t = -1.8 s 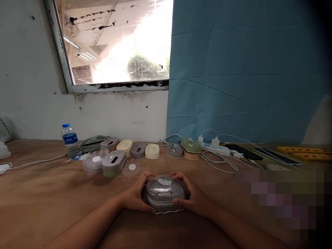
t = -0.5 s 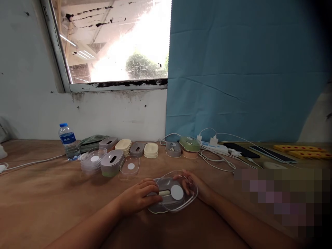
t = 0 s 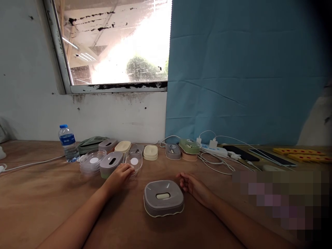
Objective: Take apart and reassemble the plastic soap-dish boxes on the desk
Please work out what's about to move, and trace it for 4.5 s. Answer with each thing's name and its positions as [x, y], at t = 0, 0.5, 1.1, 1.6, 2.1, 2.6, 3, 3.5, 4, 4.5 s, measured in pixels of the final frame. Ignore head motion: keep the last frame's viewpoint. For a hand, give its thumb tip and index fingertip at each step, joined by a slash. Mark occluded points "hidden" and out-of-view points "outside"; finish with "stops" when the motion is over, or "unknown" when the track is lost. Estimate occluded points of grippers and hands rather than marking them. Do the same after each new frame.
gray slotted soap-dish shell: [163, 197] [163, 197] [162, 196] [165, 191] [165, 189] [175, 171] [187, 161] [182, 165] [181, 166] [177, 170]
cream soap-dish tray: [163, 196] [163, 196] [163, 196] [164, 191] [164, 206] [166, 196] [166, 189] [126, 141] [125, 142] [123, 144]
left hand: [133, 172]/[136, 172] [128, 173]/[130, 175] [129, 176]/[131, 174] [155, 217]/[152, 176] [155, 212]/[147, 174] [145, 206]/[157, 204] [150, 200]/[158, 197] [129, 144]/[129, 142] unknown

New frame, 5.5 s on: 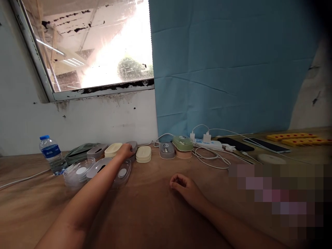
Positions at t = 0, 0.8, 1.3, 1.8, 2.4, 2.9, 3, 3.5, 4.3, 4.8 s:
clear plastic lid with round sticker: [167, 147] [167, 147] [167, 147] [167, 148] [165, 163] [159, 202] [159, 201] [160, 197] [168, 167] [165, 186]
gray slotted soap-dish shell: [167, 151] [167, 151] [167, 151] [167, 151] [166, 167] [158, 213] [157, 210] [159, 207] [160, 209] [160, 209]
left hand: [133, 153]/[132, 153] [132, 155]/[131, 153] [132, 155]/[131, 152] [156, 154]/[159, 145] [171, 178]/[165, 164] [145, 238]/[154, 201] [145, 236]/[154, 200] [145, 227]/[150, 191] [145, 206]/[139, 174] [146, 212]/[154, 209]
right hand: [171, 183]/[172, 186] [171, 182]/[173, 185] [172, 182]/[173, 185] [173, 182]/[174, 184] [178, 177]/[180, 182] [175, 195]/[163, 179] [177, 209]/[160, 180] [172, 220]/[161, 182] [182, 173]/[171, 169] [182, 184]/[171, 183]

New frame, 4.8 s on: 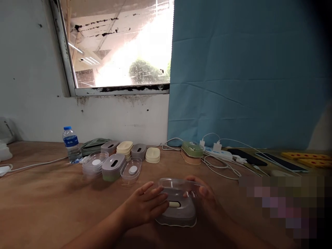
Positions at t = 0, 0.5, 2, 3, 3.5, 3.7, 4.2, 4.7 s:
clear plastic lid with round sticker: [179, 185] [164, 172] [132, 166] stops
gray slotted soap-dish shell: [175, 206] [175, 206] [173, 202] [190, 162] [183, 172] [183, 172] [183, 173] [184, 168]
cream soap-dish tray: [174, 205] [174, 205] [172, 200] [166, 172] [156, 151] [155, 151] stops
left hand: [161, 206]/[169, 205] [152, 193]/[160, 189] [163, 224]/[164, 180] [162, 185]/[167, 184] [159, 155]/[158, 151] [158, 156]/[157, 153] [164, 156]/[165, 153] [192, 189]/[189, 181]
right hand: [199, 185]/[185, 183] [207, 172]/[188, 178] [188, 228]/[172, 186] [192, 177]/[191, 165] [182, 186]/[181, 178] [182, 187]/[181, 178] [181, 185]/[181, 178] [191, 188]/[190, 171]

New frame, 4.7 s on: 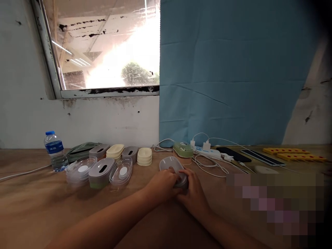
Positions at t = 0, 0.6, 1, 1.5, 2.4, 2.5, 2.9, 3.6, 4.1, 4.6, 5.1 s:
gray slotted soap-dish shell: [173, 170] [153, 148] [102, 158] [101, 164] [101, 164] [101, 164] stops
clear plastic lid with round sticker: [183, 148] [183, 148] [183, 148] [183, 148] [183, 148] [183, 148] [183, 148] [180, 148] [171, 162] [163, 191] [175, 192]
green slotted soap-dish shell: [183, 151] [183, 151] [183, 151] [183, 151] [183, 151] [183, 151] [183, 151] [179, 150] [169, 166] [160, 202] [160, 203]
left hand: [181, 191]/[179, 183] [150, 159]/[153, 157] [99, 167]/[103, 166] [95, 174]/[102, 173] [95, 171]/[100, 171] [95, 171]/[99, 170] [92, 172]/[97, 170] [112, 184]/[119, 181] [132, 215]/[141, 203] [146, 218]/[144, 185] [143, 216]/[154, 215]
right hand: [181, 190]/[179, 172] [176, 186]/[180, 167] [175, 188]/[175, 177] [175, 188]/[174, 182] [176, 188]/[174, 184] [176, 188]/[174, 184] [176, 188]/[174, 184] [176, 153]/[184, 144] [175, 172]/[177, 160] [177, 200]/[172, 186] [182, 183]/[180, 183]

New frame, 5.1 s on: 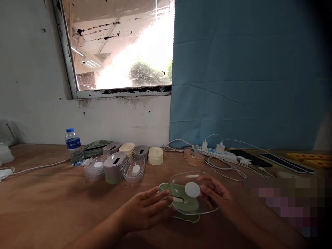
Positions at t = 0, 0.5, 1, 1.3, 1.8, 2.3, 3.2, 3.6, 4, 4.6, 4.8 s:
clear plastic lid with round sticker: [192, 192] [152, 163] [135, 166] stops
green slotted soap-dish shell: [178, 201] [178, 201] [178, 201] [178, 201] [179, 201] [182, 209] [158, 189] [172, 211] [143, 139] [144, 145] [144, 145]
cream soap-dish tray: [177, 200] [177, 200] [177, 200] [177, 200] [177, 199] [179, 207] [199, 189] [194, 169] [160, 145] [156, 149] [156, 149]
left hand: [162, 212]/[173, 212] [146, 187]/[154, 180] [135, 173]/[141, 170] [134, 175]/[142, 171] [157, 216]/[165, 196] [164, 231]/[171, 212] [147, 186]/[148, 192] [166, 228]/[163, 213] [148, 147]/[143, 146] [148, 150]/[146, 149] [147, 151]/[146, 149]
right hand: [200, 183]/[197, 184] [205, 185]/[197, 185] [199, 189]/[197, 192] [196, 196]/[192, 189] [196, 222]/[185, 189] [202, 227]/[189, 185] [215, 189]/[210, 187] [207, 167]/[204, 173] [159, 147]/[163, 149] [154, 155]/[156, 153] [155, 157]/[155, 153]

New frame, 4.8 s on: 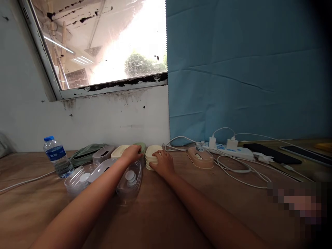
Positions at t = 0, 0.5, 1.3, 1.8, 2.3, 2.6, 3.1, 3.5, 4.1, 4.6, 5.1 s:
clear plastic lid with round sticker: [200, 155] [200, 155] [199, 156] [198, 157] [183, 184] [167, 220] [166, 212] [201, 180] [186, 172] [183, 176] [125, 172]
pink soap dish with cream tray: [200, 159] [200, 159] [198, 160] [197, 161] [182, 191] [169, 233] [170, 243] [174, 240] stops
left hand: [143, 155]/[141, 153] [142, 158]/[142, 154] [139, 148]/[140, 145] [155, 242]/[156, 246] [150, 230]/[151, 212] outside/[153, 207] outside/[148, 204] outside/[161, 245] outside outside outside
right hand: [152, 163]/[153, 156] [154, 165]/[154, 157] [195, 162]/[196, 152] [195, 162]/[199, 156] [193, 210]/[198, 196] outside/[183, 240] [199, 234]/[192, 213] [222, 183]/[221, 178] [207, 188]/[197, 181] [189, 194]/[186, 194] [126, 184]/[127, 181]

